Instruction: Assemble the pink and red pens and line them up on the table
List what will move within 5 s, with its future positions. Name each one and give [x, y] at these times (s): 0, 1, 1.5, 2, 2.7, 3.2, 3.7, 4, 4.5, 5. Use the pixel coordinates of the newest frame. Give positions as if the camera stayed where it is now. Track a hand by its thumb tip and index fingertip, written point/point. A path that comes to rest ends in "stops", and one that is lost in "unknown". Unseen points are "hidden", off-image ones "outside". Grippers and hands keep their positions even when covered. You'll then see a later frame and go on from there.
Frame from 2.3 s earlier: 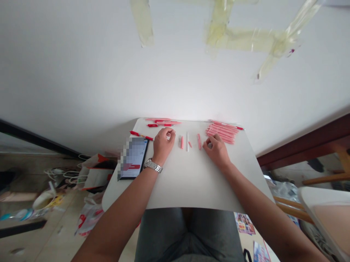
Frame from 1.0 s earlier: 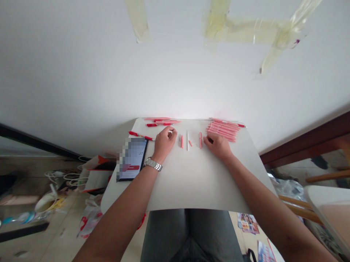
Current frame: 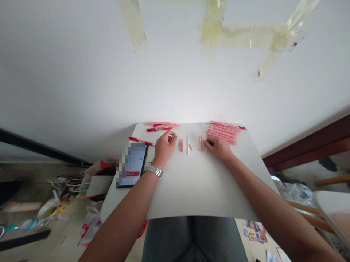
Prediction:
small white pen part: [171, 136] [172, 136] [173, 136] [174, 136] [175, 136] [175, 137] [176, 137] [175, 136] [180, 135] [190, 142]
left hand: [176, 135]/[176, 139] [176, 135]/[177, 138] [177, 135]/[177, 138] [177, 136]/[178, 138] [177, 136]/[178, 138] [178, 136]/[178, 139] [178, 137]/[179, 139] [178, 137]/[179, 139] [183, 137]/[184, 138] [192, 145]/[192, 143]
right hand: [205, 141]/[211, 147] [204, 142]/[211, 148] [204, 142]/[210, 147] [204, 142]/[209, 148] [203, 142]/[209, 148] [201, 143]/[207, 147] [202, 143]/[208, 148] [204, 144]/[208, 146] [201, 147]/[204, 147] [199, 150]/[200, 149]

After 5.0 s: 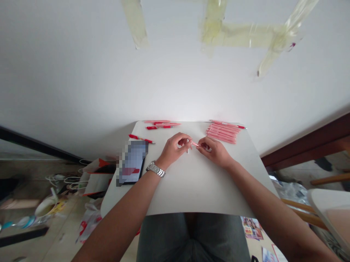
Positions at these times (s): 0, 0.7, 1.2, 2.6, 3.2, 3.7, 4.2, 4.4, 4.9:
pink pen barrel: [197, 145] [197, 145] [196, 145] [200, 140] [199, 141] [201, 139] stops
right hand: [199, 148]/[200, 147] [198, 148]/[200, 147] [198, 148]/[199, 147] [202, 143]/[203, 143] [201, 144]/[202, 144] [203, 142]/[204, 142] stops

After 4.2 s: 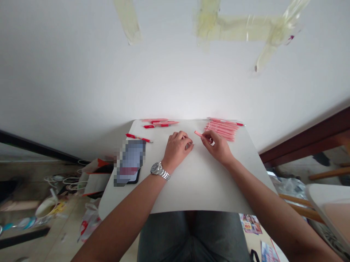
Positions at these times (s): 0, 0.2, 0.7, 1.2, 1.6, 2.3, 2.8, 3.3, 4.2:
left hand: [192, 144]/[192, 144] [192, 144]/[192, 145] [189, 141]/[189, 141] [186, 137]/[186, 137] [186, 136]/[186, 138] [188, 138]/[189, 137] [188, 139]/[190, 138] [189, 139]/[191, 138] [189, 143]/[189, 139]

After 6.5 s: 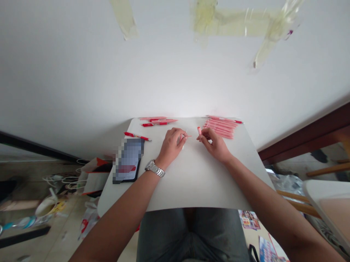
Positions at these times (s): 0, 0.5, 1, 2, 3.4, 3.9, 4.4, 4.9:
small pink pen plunger: [188, 136] [185, 132] [182, 131] [187, 134] hidden hidden hidden hidden

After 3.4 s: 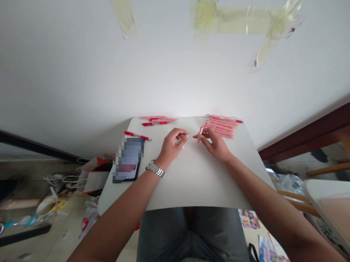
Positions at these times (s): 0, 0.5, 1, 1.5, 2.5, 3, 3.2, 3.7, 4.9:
white ink refill: [184, 140] [184, 140] [184, 137] [187, 137] [191, 140] [191, 141] [189, 142] [187, 141] [182, 125]
left hand: [188, 136]/[189, 135] [182, 134]/[184, 134] [183, 138]/[184, 135] [187, 142]/[186, 140] [186, 142]/[186, 144] [186, 143]/[186, 144] [185, 143]/[186, 144] [185, 141]/[186, 142] [182, 130]/[182, 128]
right hand: [200, 137]/[200, 135] [199, 139]/[200, 139] [200, 136]/[202, 136] [202, 134]/[205, 134] [201, 137]/[205, 130] [204, 134]/[208, 127] [204, 135]/[207, 128] stops

